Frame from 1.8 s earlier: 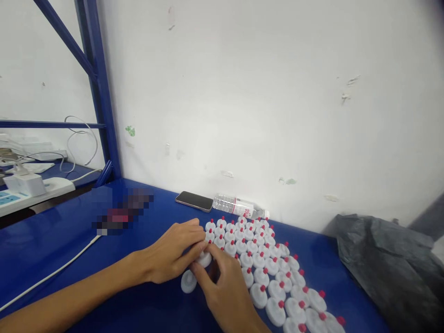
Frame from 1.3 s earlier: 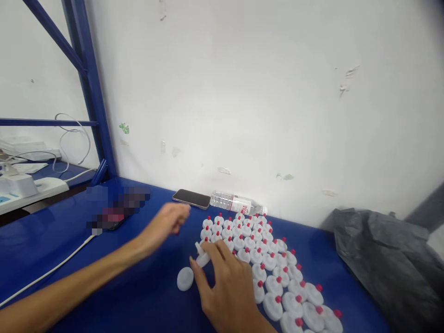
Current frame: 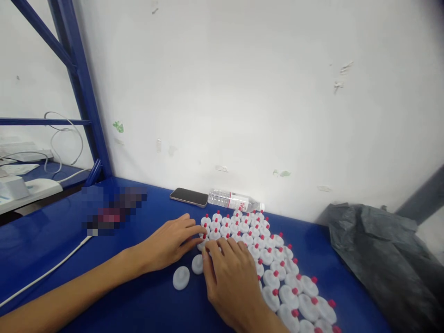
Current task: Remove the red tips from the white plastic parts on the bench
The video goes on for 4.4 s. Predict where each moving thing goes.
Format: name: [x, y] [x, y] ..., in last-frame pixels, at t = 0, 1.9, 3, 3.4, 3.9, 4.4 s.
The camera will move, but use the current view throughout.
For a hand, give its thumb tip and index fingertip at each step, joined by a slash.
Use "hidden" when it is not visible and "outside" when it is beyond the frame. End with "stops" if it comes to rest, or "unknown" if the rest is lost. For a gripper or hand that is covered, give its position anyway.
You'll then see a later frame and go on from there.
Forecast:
white plastic nozzle cap: hidden hidden [216, 250] [213, 249] [207, 255] [218, 252]
small red tip: hidden hidden [215, 244] [206, 241] hidden hidden
left hand: [199, 239]/[207, 238] [168, 191]/[159, 203] [179, 235]/[183, 237] [194, 237]/[195, 239] [195, 242]/[188, 255] [190, 233]/[188, 237]
right hand: [209, 253]/[205, 250] [231, 247]/[219, 234] [206, 265]/[206, 248] [220, 260]/[201, 252] [216, 262]/[203, 263] [219, 252]/[213, 244]

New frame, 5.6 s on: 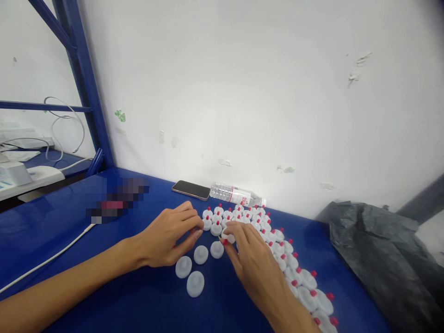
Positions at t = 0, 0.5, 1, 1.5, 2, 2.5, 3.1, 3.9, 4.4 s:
white plastic nozzle cap: [228, 237] [218, 249] [221, 241] [217, 273] stops
white plastic nozzle cap: hidden hidden hidden hidden [227, 235] [219, 238] [211, 242] [230, 237] [225, 237]
small red tip: [224, 241] [209, 245] [201, 237] [195, 230] [190, 236] hidden hidden hidden hidden
small red tip: hidden hidden hidden hidden [227, 229] [210, 234] hidden hidden hidden
left hand: [199, 232]/[200, 237] [204, 247]/[208, 253] [198, 226]/[189, 245] [194, 233]/[195, 238] [187, 240]/[189, 241] [200, 244]/[204, 237] [203, 222]/[187, 242] [192, 233]/[194, 235] [198, 226]/[209, 224]
right hand: [230, 239]/[224, 230] [210, 254]/[213, 238] [226, 239]/[220, 228] [214, 269]/[213, 269] [225, 244]/[220, 234] [223, 249]/[210, 249] [220, 251]/[207, 254] [232, 241]/[225, 238] [231, 241]/[222, 238]

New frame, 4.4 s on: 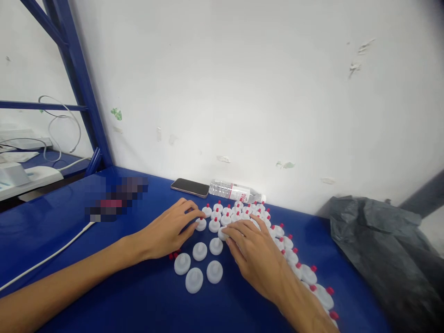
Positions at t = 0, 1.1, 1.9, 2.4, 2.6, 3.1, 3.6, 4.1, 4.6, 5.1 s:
white plastic nozzle cap: [201, 224] [215, 245] [258, 215] [242, 238] [231, 246] [224, 260] stops
white plastic nozzle cap: [214, 226] [214, 226] [214, 226] [214, 226] [214, 226] [214, 226] [214, 225] [200, 231] [216, 242] [215, 245]
small red tip: hidden hidden [215, 220] [215, 220] [215, 220] [215, 220] [215, 219] [200, 225] [209, 235] [202, 234]
left hand: [196, 223]/[207, 221] [208, 242]/[208, 240] [186, 195]/[174, 212] [190, 223]/[194, 228] [188, 229]/[195, 232] [189, 229]/[191, 235] [199, 231]/[217, 214] [202, 227]/[203, 228] [209, 237]/[207, 233] [207, 238]/[205, 241]
right hand: [229, 238]/[220, 234] [215, 248]/[210, 233] [258, 219]/[249, 206] [236, 232]/[233, 234] [230, 241]/[228, 242] [225, 250]/[225, 258] [222, 245]/[214, 236] [225, 240]/[218, 239] [216, 249]/[210, 232] [216, 248]/[209, 233]

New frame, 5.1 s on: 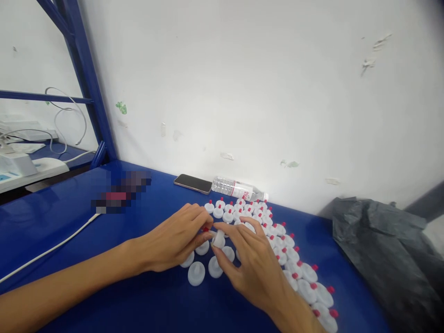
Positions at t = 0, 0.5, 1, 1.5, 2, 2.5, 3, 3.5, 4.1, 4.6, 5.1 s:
white plastic nozzle cap: [219, 240] [220, 240] [245, 227] [235, 239] [232, 241] stops
white plastic nozzle cap: hidden hidden hidden hidden hidden [253, 220] [224, 243] [220, 241] [247, 229] [248, 235] [243, 238]
small red tip: hidden hidden hidden hidden hidden hidden [213, 247] [204, 230] [197, 216] [203, 227] [203, 227]
left hand: [211, 233]/[208, 236] [206, 214]/[190, 234] [201, 220]/[202, 225] [196, 224]/[202, 225] [194, 226]/[199, 231] [195, 224]/[199, 230] [204, 254]/[215, 253] [207, 245]/[204, 255] [198, 217]/[200, 222] [198, 219]/[201, 225] [199, 218]/[202, 225]
right hand: [219, 243]/[213, 228] [226, 241]/[218, 232] [244, 227]/[237, 222] [236, 233]/[233, 235] [245, 225]/[242, 227] [251, 217]/[251, 220] [209, 253]/[219, 247] [212, 245]/[217, 248] [248, 224]/[246, 225] [247, 226]/[246, 229] [248, 228]/[248, 236]

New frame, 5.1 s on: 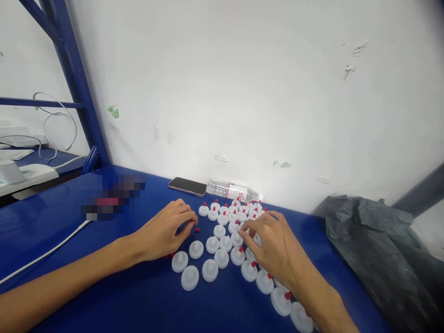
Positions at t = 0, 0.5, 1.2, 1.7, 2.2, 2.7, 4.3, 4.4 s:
white plastic nozzle cap: [237, 255] [236, 229] [217, 248] [255, 220] [239, 254] stops
small red tip: hidden [243, 222] [205, 245] hidden hidden hidden hidden hidden
left hand: [193, 222]/[196, 228] [194, 221]/[199, 226] [202, 251]/[206, 253] [178, 214]/[169, 237] [191, 223]/[198, 227] [188, 225]/[193, 229] [202, 254]/[197, 265] [202, 250]/[196, 265]
right hand: [241, 229]/[242, 237] [241, 225]/[240, 229] [209, 250]/[210, 239] [249, 219]/[249, 217] [236, 245]/[242, 251] [240, 253]/[248, 254] [203, 263]/[209, 247] [206, 256]/[208, 245]

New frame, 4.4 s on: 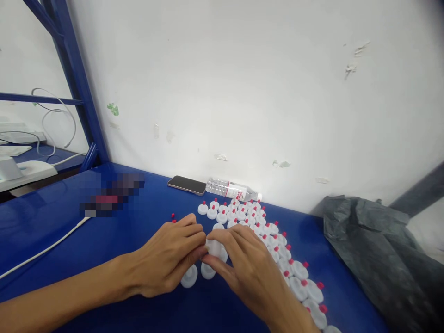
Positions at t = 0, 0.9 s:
white plastic nozzle cap: [216, 251] [274, 212]
left hand: [202, 248]/[195, 262] [184, 196]/[170, 214]
right hand: [206, 254]/[208, 243] [269, 215]/[259, 206]

